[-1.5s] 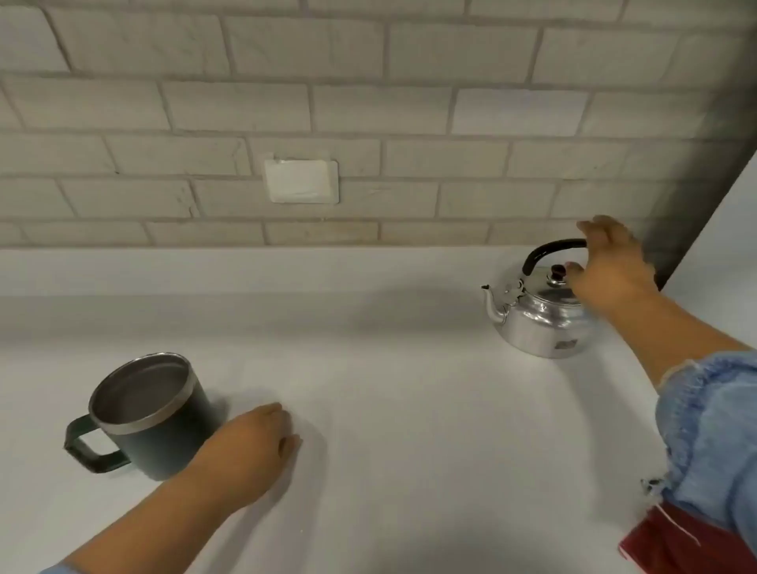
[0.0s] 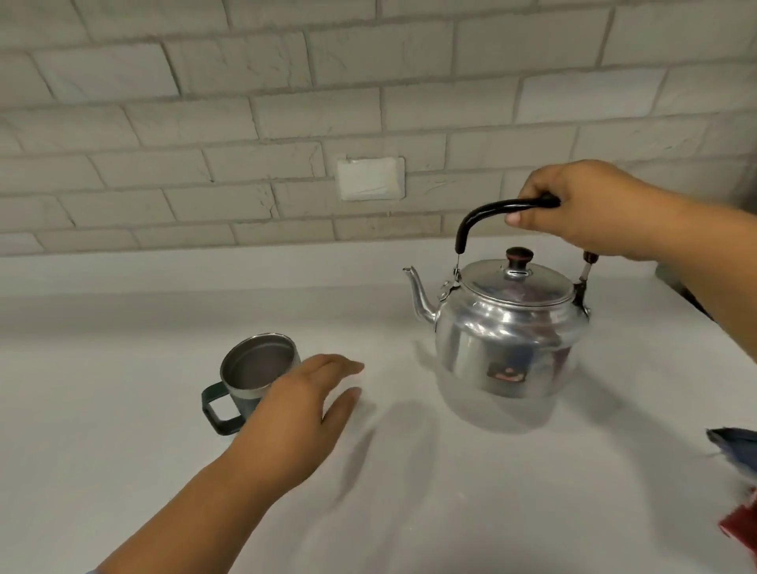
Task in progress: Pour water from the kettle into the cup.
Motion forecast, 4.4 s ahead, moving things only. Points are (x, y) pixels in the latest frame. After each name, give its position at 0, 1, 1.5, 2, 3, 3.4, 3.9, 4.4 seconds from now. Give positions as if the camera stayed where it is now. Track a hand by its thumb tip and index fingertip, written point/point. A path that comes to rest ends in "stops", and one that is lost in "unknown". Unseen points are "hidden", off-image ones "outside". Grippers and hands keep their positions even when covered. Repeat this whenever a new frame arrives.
silver metal kettle with black handle: (511, 328) (368, 380) (372, 381) (375, 376) (383, 381) (384, 378) (387, 374) (394, 367)
left hand: (359, 388)/(368, 362) (223, 394)/(226, 386) (224, 393)/(216, 389) stops
right hand: (502, 220)/(521, 223) (302, 281)/(285, 264) (284, 284)/(274, 271) (276, 276)/(270, 264) (266, 277)/(268, 270) (258, 276)/(262, 269) (256, 276)/(262, 266) (260, 273)/(265, 261)

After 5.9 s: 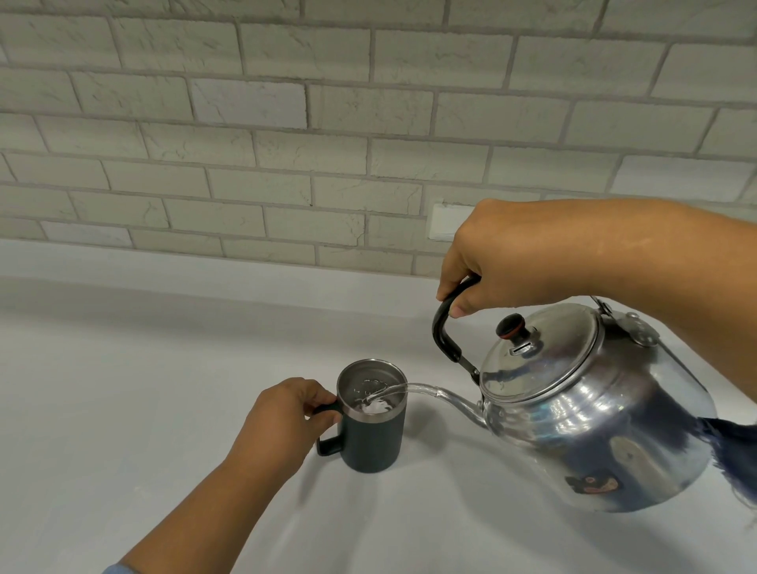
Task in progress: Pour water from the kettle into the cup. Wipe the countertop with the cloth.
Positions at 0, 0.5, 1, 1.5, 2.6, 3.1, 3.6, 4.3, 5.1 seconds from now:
silver metal kettle with black handle: (585, 406) (582, 406) (571, 406) (529, 425) (716, 416) (739, 377) (712, 356) (701, 356) (701, 357)
left hand: (338, 413)/(341, 406) (335, 413)/(339, 403) (335, 412)/(339, 402) (336, 414)/(340, 405) (493, 414)/(502, 401) (522, 425)/(531, 416) (513, 429)/(526, 420) (522, 433)/(538, 427) (567, 473)/(583, 472)
right hand: (440, 307)/(430, 296) (438, 306)/(428, 294) (436, 302)/(424, 290) (470, 327)/(478, 318) (715, 327)/(725, 325) (734, 309)/(747, 316) (726, 305)/(723, 304) (725, 366)/(719, 357) outside

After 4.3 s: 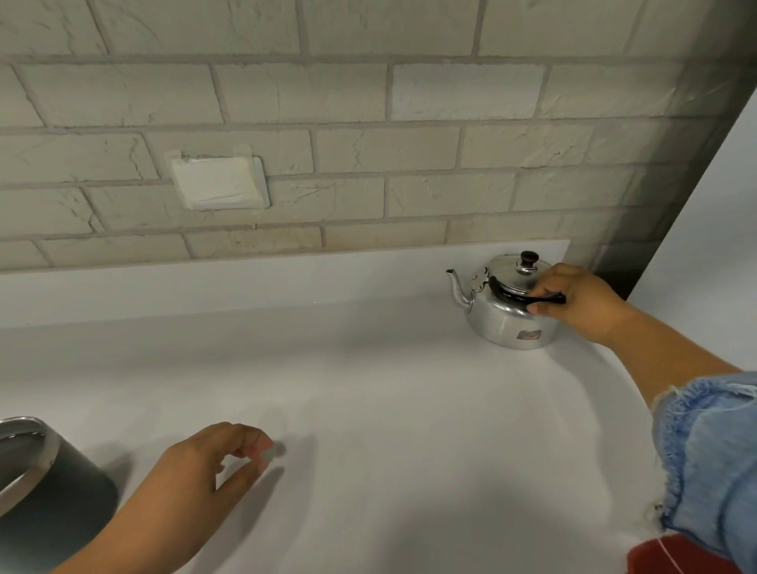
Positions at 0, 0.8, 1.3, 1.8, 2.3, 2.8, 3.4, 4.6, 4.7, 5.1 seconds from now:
red cloth: (674, 557) (674, 557) outside (532, 509) (735, 541) (409, 504) (622, 413) (351, 382) (304, 422) (409, 326)
left hand: (260, 467)/(275, 456) (272, 532)/(284, 531) (235, 554)/(245, 535) (205, 552)/(226, 484) (203, 553)/(225, 485) (200, 559)/(222, 487) (196, 553)/(222, 485) (197, 547)/(199, 465) stops
right hand: (533, 313)/(528, 304) (609, 427)/(597, 429) outside/(649, 517) (520, 508)/(494, 467) (652, 545)/(690, 512) (385, 540)/(367, 490) (565, 414)/(592, 391) (308, 406)/(300, 371) (272, 453)/(243, 424) (383, 316)/(377, 298)

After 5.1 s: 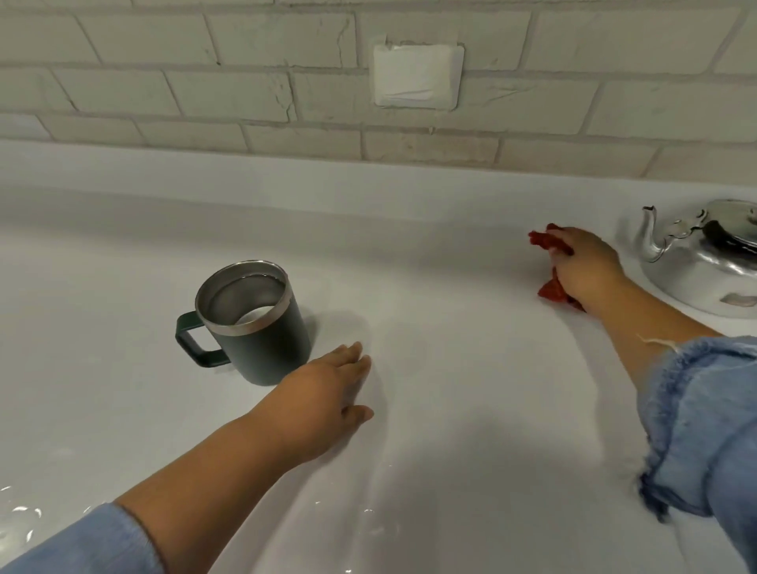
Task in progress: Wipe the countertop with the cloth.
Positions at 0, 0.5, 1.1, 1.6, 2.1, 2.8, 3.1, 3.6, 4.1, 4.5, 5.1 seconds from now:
red cloth: (558, 267) (421, 297) (615, 345) (482, 432) (741, 509) (560, 496) (633, 472) (362, 454) (423, 372) (295, 468) (559, 553)
left hand: (376, 402)/(377, 340) (363, 396)/(374, 350) (284, 478)/(284, 402) (280, 465)/(285, 405) (262, 485)/(275, 423) (211, 534)/(228, 445) (207, 535)/(225, 446) (210, 534)/(227, 447) (210, 534)/(228, 447) (156, 516)/(182, 445) (131, 527)/(157, 455)
right hand: (554, 245)/(546, 227) (407, 305)/(385, 280) (601, 328)/(573, 298) (465, 446)/(441, 393) (736, 517)/(700, 458) (577, 475)/(572, 420) (590, 457)/(610, 409) (369, 441)/(339, 399) (399, 389)/(400, 331) (293, 449)/(258, 416) (518, 536)/(534, 473)

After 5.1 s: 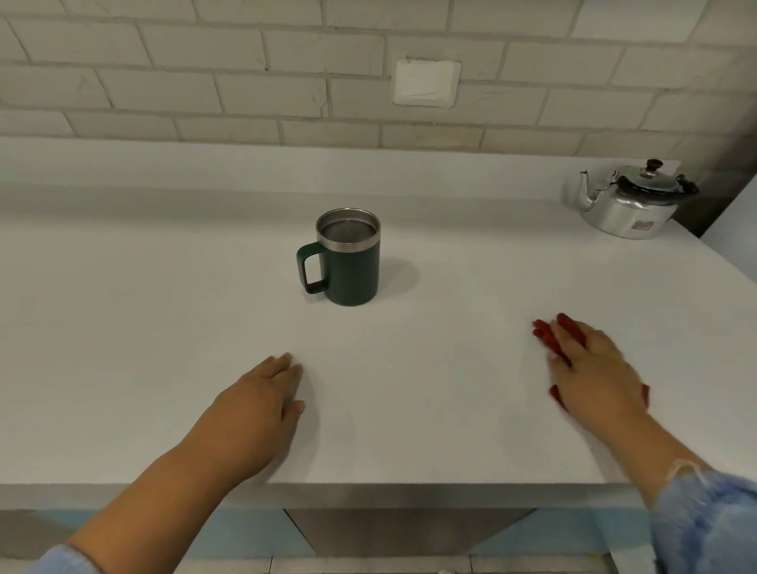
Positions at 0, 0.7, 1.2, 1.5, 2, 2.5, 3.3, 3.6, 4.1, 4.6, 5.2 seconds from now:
red cloth: (577, 357) (518, 335) (362, 345) (467, 319) (398, 373) (447, 321) (379, 348) (343, 385) (275, 390) (232, 369) (219, 401)
left hand: (304, 388)/(300, 348) (297, 395)/(298, 348) (298, 396)/(299, 350) (268, 393)/(274, 353) (224, 411)/(217, 365) (221, 412)/(213, 362) (170, 416)/(166, 372) (170, 415)/(167, 372) (211, 380)/(210, 342) (277, 379)/(288, 343) (258, 424)/(277, 378)
right hand: (553, 354)/(553, 323) (486, 332)/(516, 307) (359, 359)/(347, 318) (465, 312)/(462, 286) (371, 385)/(386, 338) (432, 312)/(454, 294) (369, 338)/(384, 308) (318, 387)/(329, 340) (355, 322)/(356, 295) (387, 344)/(382, 328) (385, 345)/(381, 330)

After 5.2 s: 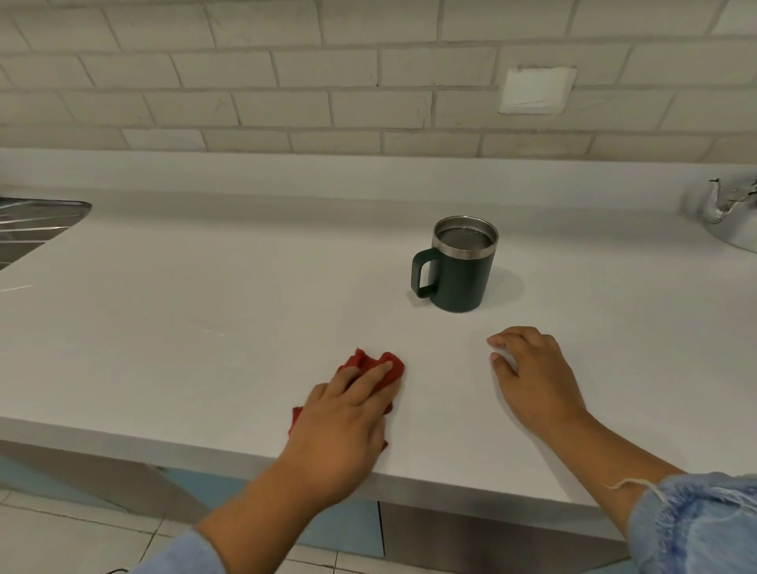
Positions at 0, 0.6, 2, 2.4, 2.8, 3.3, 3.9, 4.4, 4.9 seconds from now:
red cloth: (355, 392) (406, 373) (383, 265) (362, 246) (394, 226) (278, 242) (274, 286) (380, 334) (275, 336)
left hand: (385, 418)/(398, 375) (441, 393)/(453, 352) (404, 277)/(411, 260) (374, 252)/(379, 235) (412, 237)/(417, 220) (285, 241)/(282, 235) (295, 295)/(295, 270) (386, 340)/(401, 315) (291, 354)/(302, 332)
right hand: (498, 353)/(492, 338) (499, 351)/(493, 336) (520, 293)/(516, 280) stops

